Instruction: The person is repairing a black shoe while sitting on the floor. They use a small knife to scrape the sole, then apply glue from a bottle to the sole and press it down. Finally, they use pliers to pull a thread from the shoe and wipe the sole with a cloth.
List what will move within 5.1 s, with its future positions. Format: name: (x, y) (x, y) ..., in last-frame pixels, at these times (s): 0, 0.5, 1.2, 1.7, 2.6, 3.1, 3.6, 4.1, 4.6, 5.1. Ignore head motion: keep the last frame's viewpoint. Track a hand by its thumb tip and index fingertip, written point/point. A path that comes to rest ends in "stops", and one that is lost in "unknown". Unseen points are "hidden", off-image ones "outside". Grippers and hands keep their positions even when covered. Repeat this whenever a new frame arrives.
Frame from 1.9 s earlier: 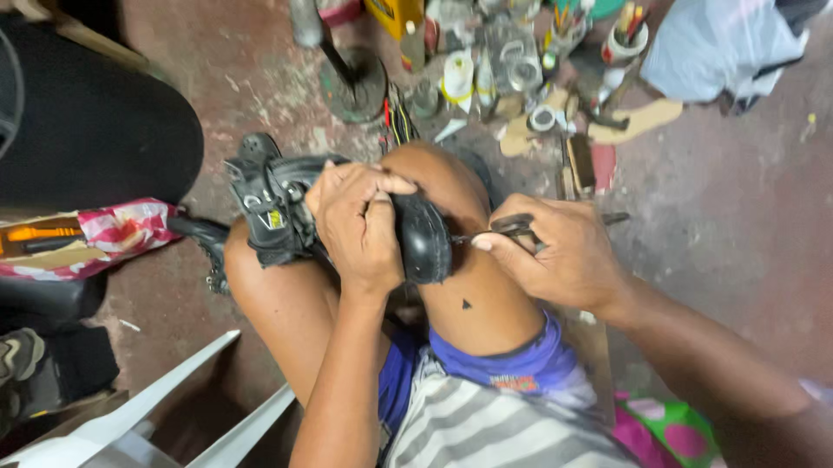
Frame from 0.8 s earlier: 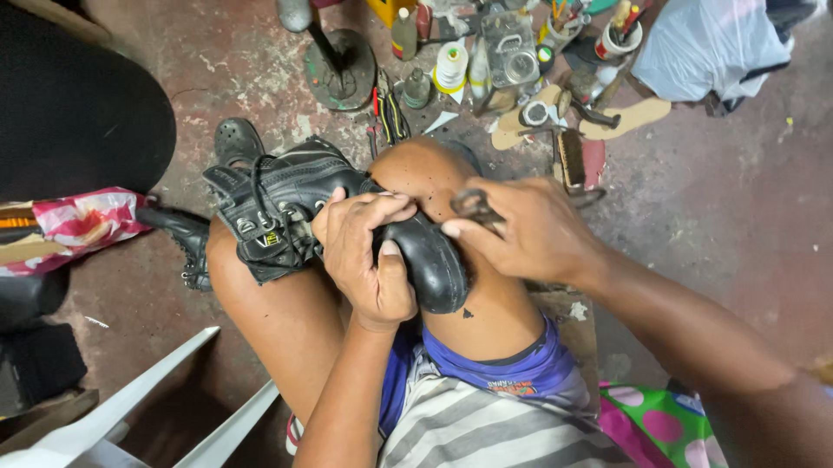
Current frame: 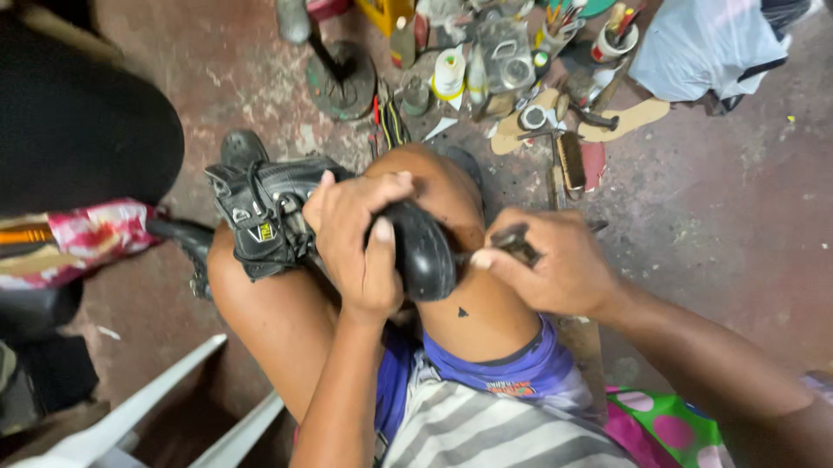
black lace-up boot: (332, 224) (341, 230) (322, 217) (330, 209) (328, 226) (323, 235) (331, 273) (334, 234) (368, 217) (367, 209)
metal scissors: (523, 239) (531, 215) (499, 231) (502, 229) (560, 157) (645, 137) (449, 225) (414, 248) (425, 260) (423, 250)
left hand: (388, 222)/(401, 188) (389, 172)/(428, 190) (364, 148)/(405, 168) (375, 117)/(405, 149) (457, 269)/(427, 179) (217, 199)/(284, 174) (215, 222)/(283, 213) (226, 217)/(286, 191) (324, 151)/(341, 145) (306, 150)/(340, 143)
right hand: (479, 257)/(496, 247) (486, 222)/(506, 218) (471, 233)/(471, 224) (479, 225)/(474, 216) (529, 167)/(528, 168) (612, 133)/(613, 126) (425, 182)/(425, 182) (406, 206)/(392, 209) (417, 204)/(406, 207) (408, 206)/(395, 197)

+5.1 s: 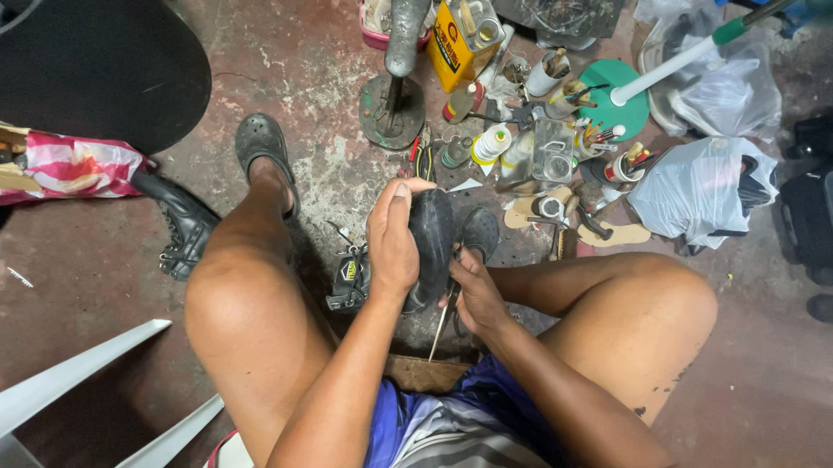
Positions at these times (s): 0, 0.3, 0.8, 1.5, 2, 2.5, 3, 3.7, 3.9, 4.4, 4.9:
black lace-up boot: (419, 254) (421, 264) (413, 258) (393, 268) (383, 267) (390, 262) (388, 253) (392, 252) (385, 270) (406, 265) (419, 226)
metal scissors: (446, 306) (440, 321) (441, 325) (489, 302) (476, 307) (451, 306) (440, 307) (456, 302) (549, 258) (709, 247) (590, 276)
left hand: (403, 187)/(432, 191) (434, 228)/(445, 214) (459, 255)/(435, 188) (340, 247)/(343, 181) (296, 222)/(327, 196) (318, 214)/(346, 185) (316, 204)/(366, 185) (355, 224)/(378, 171) (310, 258)/(372, 176) (396, 286)/(388, 187) (447, 236)/(387, 175)
right hand: (446, 260)/(434, 246) (447, 266)/(440, 234) (443, 265)/(432, 243) (463, 271)/(456, 266) (451, 264)/(442, 262) (432, 264)/(421, 270) (430, 265)/(415, 272) (459, 244)/(439, 261) (583, 191)/(532, 212) (678, 214)/(685, 226) (523, 298)/(530, 304)

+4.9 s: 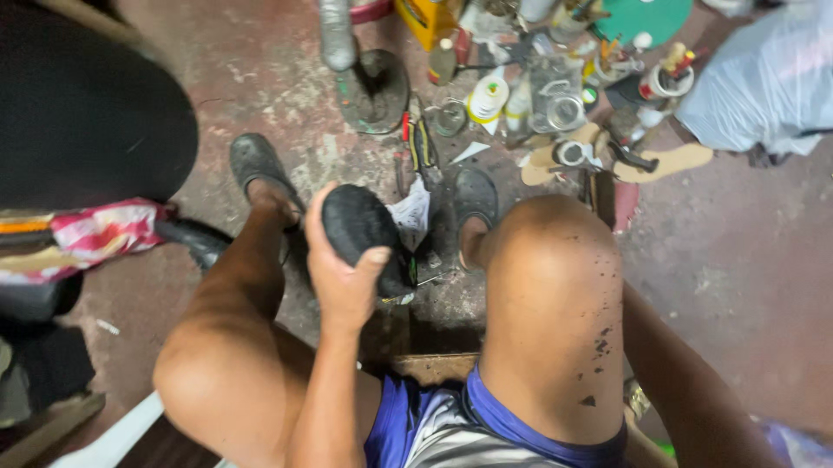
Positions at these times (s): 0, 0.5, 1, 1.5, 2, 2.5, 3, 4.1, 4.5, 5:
black lace-up boot: (367, 241) (360, 240) (349, 244) (351, 235) (335, 286) (278, 302) (259, 280) (304, 264) stops
metal scissors: (621, 223) (556, 248) (558, 229) (560, 210) stops
small greenish glass bottle: (448, 118) (448, 118) (448, 118) (448, 118) (448, 118) (448, 118) (448, 118) (441, 117) (430, 91) (445, 103)
left hand: (391, 250)/(329, 189) (326, 230)/(315, 194) (307, 229)/(315, 199) (301, 220)/(309, 188) (272, 273)/(276, 225) (181, 310)/(243, 255) (168, 286)/(217, 240) (209, 262)/(258, 229) (217, 258)/(258, 230) (212, 250)/(245, 223)
right hand: (553, 258)/(562, 262) (557, 241)/(562, 251) (565, 224)/(572, 233) (615, 229)/(594, 233) outside/(540, 407) (627, 202)/(633, 156) (446, 200)/(453, 180) (429, 134)/(465, 110) (421, 106)/(443, 89) (438, 111)/(471, 95)

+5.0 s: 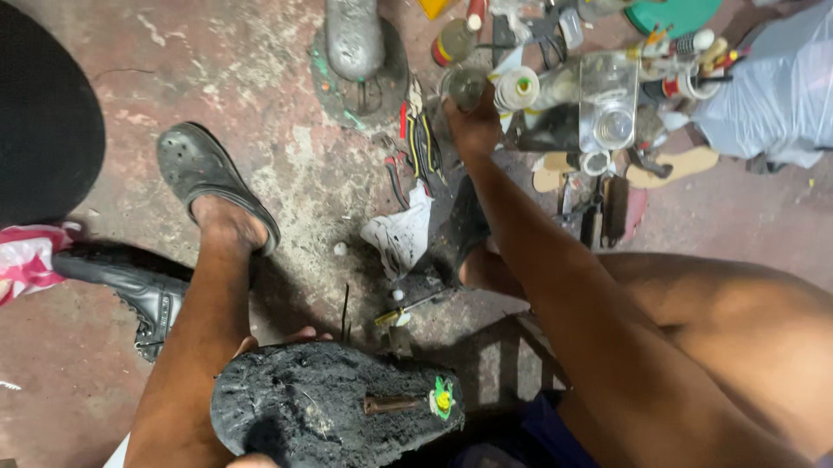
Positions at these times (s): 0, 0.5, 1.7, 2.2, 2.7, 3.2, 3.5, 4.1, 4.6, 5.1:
black lace-up boot: (332, 406) (329, 398) (317, 396) (321, 394) (322, 386) (295, 395) (298, 391) (366, 378) (380, 360) (369, 370)
small greenish glass bottle: (466, 88) (475, 59) (468, 69) (460, 65) (452, 59) (447, 81) stops
left hand: (197, 447)/(224, 327) (214, 399)/(240, 322) (165, 416)/(193, 319) (180, 405)/(206, 321) (224, 406)/(253, 323) (176, 462)/(202, 343) (172, 444)/(216, 342) (263, 380)/(310, 318) (348, 381)/(311, 304) (482, 370)/(352, 302)
right hand: (444, 88)/(487, 68) (447, 67)/(485, 59) (447, 81)/(484, 73) (439, 77)/(470, 71) (432, 68)/(464, 55) (407, 212)/(417, 218) (407, 226)/(415, 234) (449, 177)/(463, 171) (419, 161)/(437, 144) (425, 163)/(428, 159)

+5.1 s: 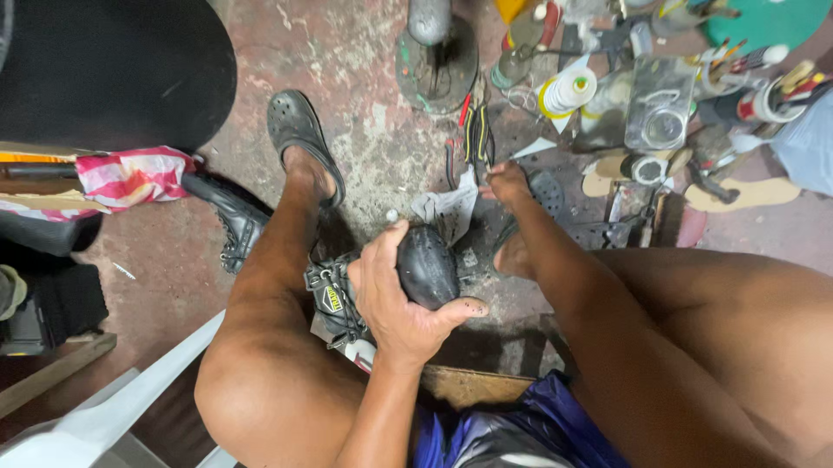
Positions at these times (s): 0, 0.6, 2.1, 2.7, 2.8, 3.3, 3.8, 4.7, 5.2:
black lace-up boot: (397, 279) (381, 373) (383, 461) (388, 457) (387, 465) (389, 459) (389, 454) (384, 461) (379, 453)
small knife: hidden hidden (507, 406) (482, 383) (478, 379) (484, 380) (483, 331) (453, 320) (491, 344)
left hand: (490, 307)/(397, 223) (249, 291)/(332, 272) (426, 364)/(401, 337) (421, 392)/(392, 350) (422, 390)/(399, 348) (427, 394)/(396, 350) (427, 392)/(399, 344) (421, 400)/(390, 349) (413, 391)/(394, 346)
right hand: (485, 170)/(489, 168) (505, 215)/(510, 234) (557, 347)/(537, 360) (502, 330)/(490, 356) (495, 323)/(484, 346) (492, 332)/(483, 351) (485, 289)/(473, 310) (439, 311)/(432, 326) (480, 320)/(471, 344)

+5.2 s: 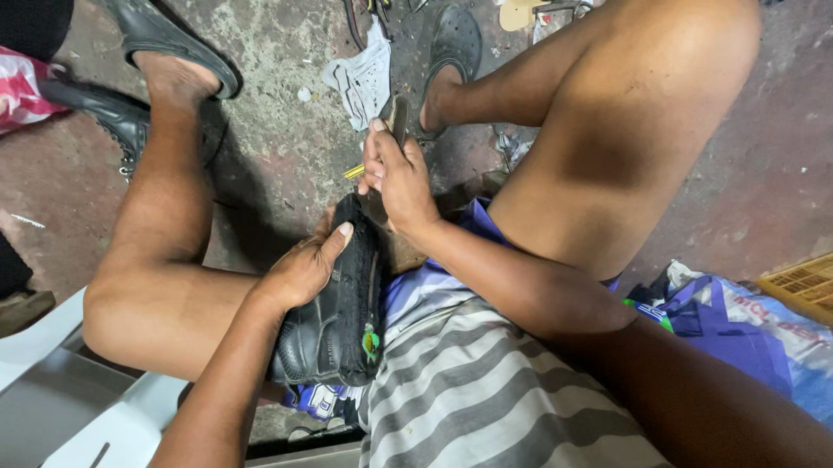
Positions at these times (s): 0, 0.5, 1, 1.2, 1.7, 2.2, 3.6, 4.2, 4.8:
small knife: (393, 149) (369, 153) (394, 152) (382, 152) (382, 137) (372, 128) (369, 124) (376, 128) (378, 129)
left hand: (345, 229)/(327, 210) (356, 233)/(326, 210) (361, 234)/(337, 210) (368, 228)/(341, 208) (362, 231)/(336, 208) (362, 234)/(338, 208) (367, 237)/(333, 209) (370, 239)/(337, 206) (378, 233)/(343, 197)
right hand: (375, 126)/(375, 156) (347, 143)/(353, 162) (376, 143)/(376, 160) (365, 147)/(367, 166) (365, 129)/(369, 155) (357, 116)/(356, 140) (354, 120)/(353, 143) (363, 120)/(358, 141) (361, 126)/(361, 145)

